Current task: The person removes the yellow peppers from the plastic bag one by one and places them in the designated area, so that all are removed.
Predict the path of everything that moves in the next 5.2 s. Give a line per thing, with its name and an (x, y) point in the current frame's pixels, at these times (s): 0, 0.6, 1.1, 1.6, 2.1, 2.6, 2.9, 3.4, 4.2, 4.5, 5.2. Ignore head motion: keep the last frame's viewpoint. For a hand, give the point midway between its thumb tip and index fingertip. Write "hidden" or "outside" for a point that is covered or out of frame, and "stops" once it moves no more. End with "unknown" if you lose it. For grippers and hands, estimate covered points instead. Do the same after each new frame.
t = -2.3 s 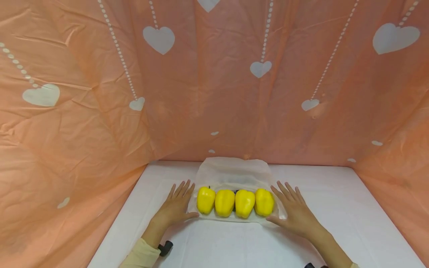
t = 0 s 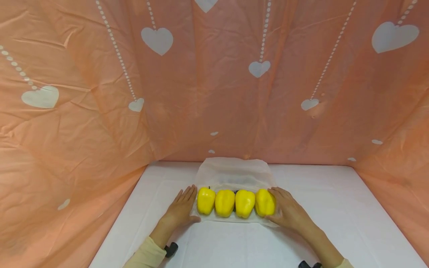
yellow bell pepper: (265, 203) (267, 202) (267, 198) (272, 193) (281, 189) (286, 186) stops
right hand: (265, 204) (267, 203) (268, 200) (274, 194) (281, 191) (286, 188) stops

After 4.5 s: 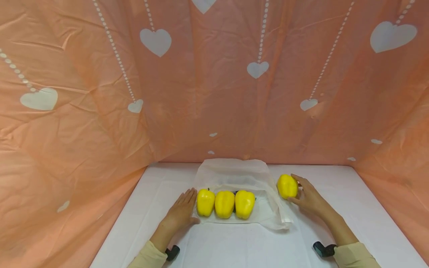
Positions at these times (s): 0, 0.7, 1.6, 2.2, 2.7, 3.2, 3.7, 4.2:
right hand: (287, 188) (288, 187) (274, 186) (262, 192) (254, 198) (251, 201) (247, 203) (246, 204)

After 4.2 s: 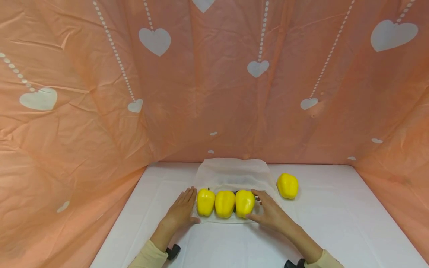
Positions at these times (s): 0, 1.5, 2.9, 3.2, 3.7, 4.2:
yellow bell pepper: (245, 204) (247, 203) (260, 199) (265, 197) (274, 196) (283, 195)
right hand: (246, 204) (247, 203) (260, 198) (264, 198) (273, 196) (284, 197)

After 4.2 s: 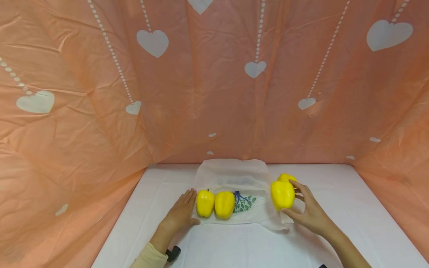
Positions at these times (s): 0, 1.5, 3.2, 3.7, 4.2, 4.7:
yellow bell pepper: (282, 195) (308, 186) stops
right hand: (283, 197) (310, 188) stops

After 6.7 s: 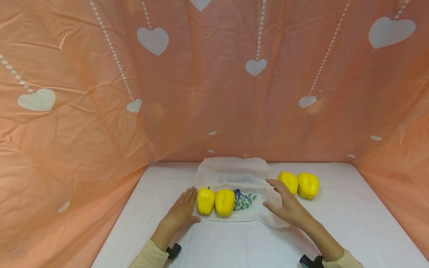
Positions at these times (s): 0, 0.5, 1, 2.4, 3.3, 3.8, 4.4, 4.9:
yellow bell pepper: (225, 203) (225, 203) (225, 203) (225, 202) (225, 201) (228, 201) (235, 197) (243, 193)
right hand: (263, 193) (251, 196) (241, 197) (225, 202) (225, 201) (228, 200) (236, 197) (244, 193)

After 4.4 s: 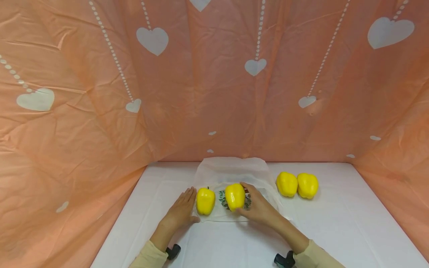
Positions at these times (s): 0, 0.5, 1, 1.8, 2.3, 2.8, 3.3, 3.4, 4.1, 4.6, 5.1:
yellow bell pepper: (235, 197) (242, 193) (250, 192) (265, 188) (281, 187) (295, 187) (305, 186) (308, 186) (324, 183) (331, 184) (333, 186)
right hand: (236, 197) (243, 193) (251, 192) (267, 188) (282, 187) (296, 187) (308, 187) (310, 187) (327, 185) (333, 186) (336, 187)

